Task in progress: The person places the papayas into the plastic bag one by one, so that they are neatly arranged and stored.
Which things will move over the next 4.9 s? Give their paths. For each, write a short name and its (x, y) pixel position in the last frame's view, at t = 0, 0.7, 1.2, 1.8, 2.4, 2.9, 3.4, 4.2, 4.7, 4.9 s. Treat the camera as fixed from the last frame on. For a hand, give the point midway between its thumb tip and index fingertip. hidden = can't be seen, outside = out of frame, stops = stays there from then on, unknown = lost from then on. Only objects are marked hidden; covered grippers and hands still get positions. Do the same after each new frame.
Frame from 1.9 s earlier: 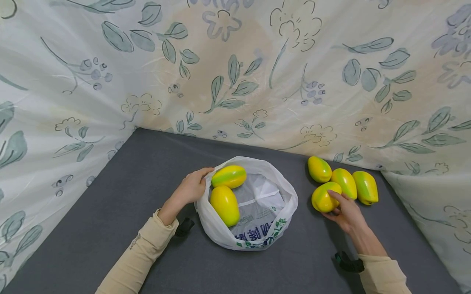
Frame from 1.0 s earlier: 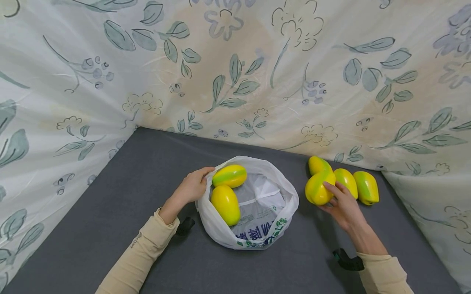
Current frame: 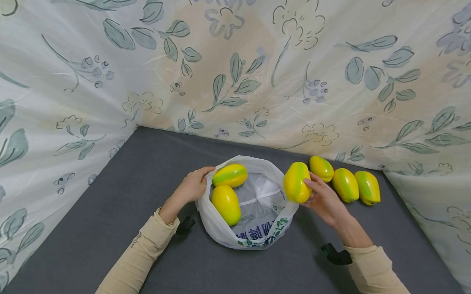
yellow-green papaya: (297, 182) (272, 194) (262, 205) (258, 217) (255, 225) stops
right hand: (306, 175) (279, 185) (266, 196) (260, 207) (256, 214) (253, 217) (255, 215) (277, 193) (293, 182) (297, 180)

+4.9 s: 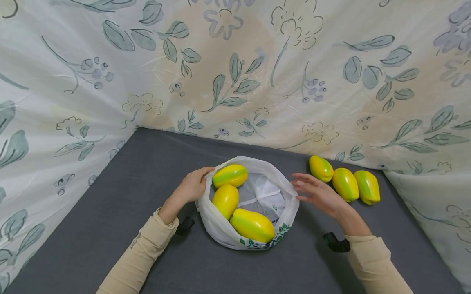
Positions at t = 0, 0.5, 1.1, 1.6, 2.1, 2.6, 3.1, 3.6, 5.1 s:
yellow-green papaya: (321, 168) (321, 168) (321, 168) (321, 168) (321, 168) (317, 168) (315, 167) (315, 166) (295, 159)
right hand: (297, 179) (318, 174) (332, 176) (335, 175) (333, 174) (330, 170) (328, 165) (325, 164) (306, 158)

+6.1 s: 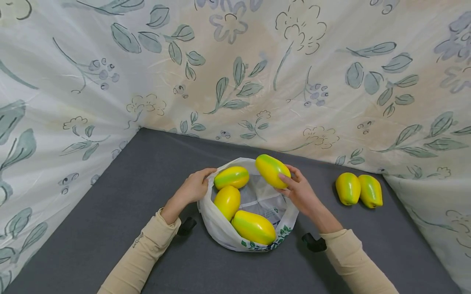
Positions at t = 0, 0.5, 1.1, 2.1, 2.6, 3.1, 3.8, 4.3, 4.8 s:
yellow-green papaya: (273, 171) (269, 178) (265, 180) stops
right hand: (283, 170) (278, 176) (276, 176) (279, 179) (280, 178) (278, 180) (283, 178) (297, 175) (325, 173)

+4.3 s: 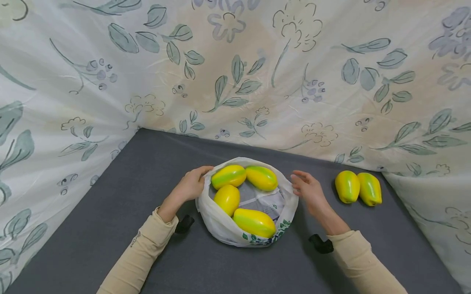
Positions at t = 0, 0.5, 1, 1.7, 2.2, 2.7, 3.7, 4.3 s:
yellow-green papaya: (347, 187) (347, 187) (347, 187) (347, 187) (349, 186) (349, 185) (350, 185) (342, 179)
right hand: (296, 173) (324, 171) (353, 174) (367, 182) (366, 185) (360, 185) (357, 186) (349, 179)

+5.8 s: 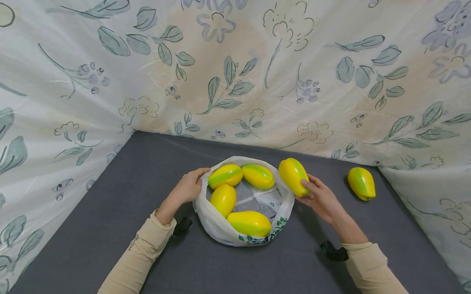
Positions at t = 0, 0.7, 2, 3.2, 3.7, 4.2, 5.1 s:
yellow-green papaya: (294, 177) (273, 184) (250, 193) (246, 195) stops
right hand: (305, 177) (283, 184) (258, 192) (254, 195) (258, 195) (273, 189) (302, 178)

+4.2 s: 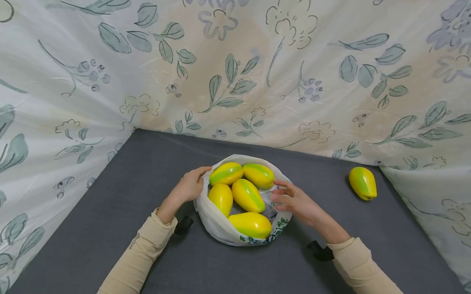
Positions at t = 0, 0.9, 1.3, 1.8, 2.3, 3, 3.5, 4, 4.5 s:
right hand: (275, 190) (303, 178) (327, 171) (344, 168) (364, 169) (382, 173) (389, 175) (402, 179) (402, 183)

